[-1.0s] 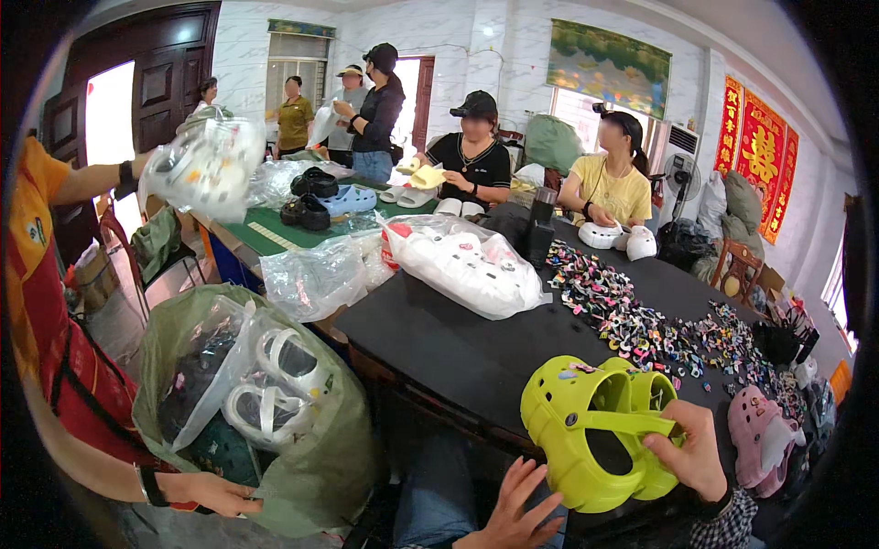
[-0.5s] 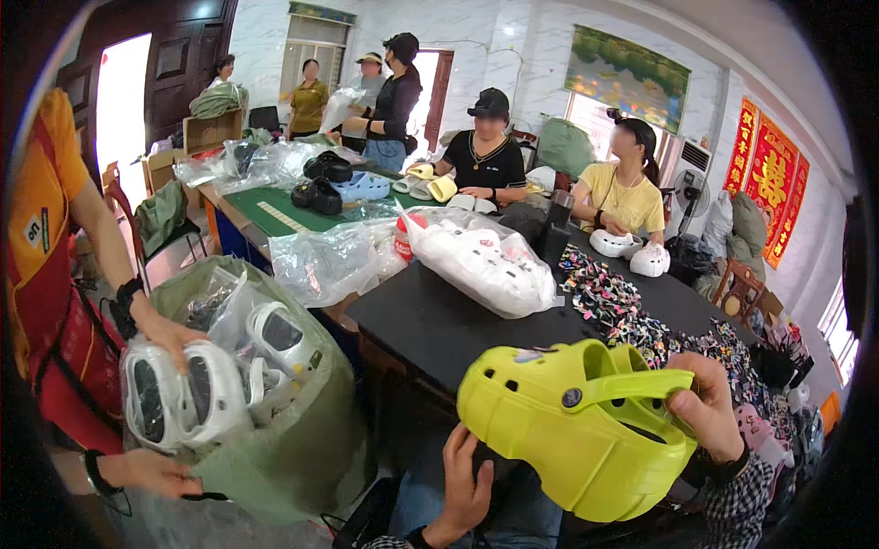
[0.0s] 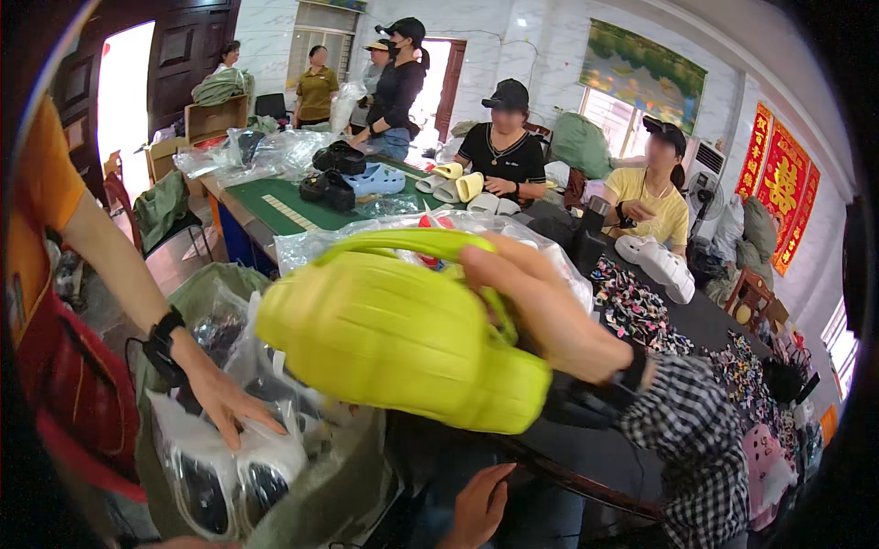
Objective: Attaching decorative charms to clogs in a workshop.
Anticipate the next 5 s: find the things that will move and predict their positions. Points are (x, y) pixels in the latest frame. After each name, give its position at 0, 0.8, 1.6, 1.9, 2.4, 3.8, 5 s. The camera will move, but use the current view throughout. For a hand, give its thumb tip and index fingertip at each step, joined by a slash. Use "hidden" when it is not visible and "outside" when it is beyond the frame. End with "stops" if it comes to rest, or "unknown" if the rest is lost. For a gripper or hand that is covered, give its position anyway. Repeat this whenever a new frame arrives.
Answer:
pair of lime green clogs: (405, 336) (368, 204) stops
white clogs in plastic bag: (529, 250) (529, 250) (529, 250) (529, 250) (515, 324) (571, 362) (557, 368)
left hand: (510, 483)/(512, 463) (447, 486)/(446, 476) (513, 507)/(522, 496) (512, 502)/(520, 491) (482, 485)/(489, 470) (572, 466)/(575, 473) (500, 489)/(509, 482)
right hand: (471, 245)/(468, 286) (408, 205)/(401, 186) (727, 427)/(722, 409) (597, 384)/(605, 351) (592, 398)/(584, 393) (554, 482)/(551, 465) (573, 411)/(563, 392)

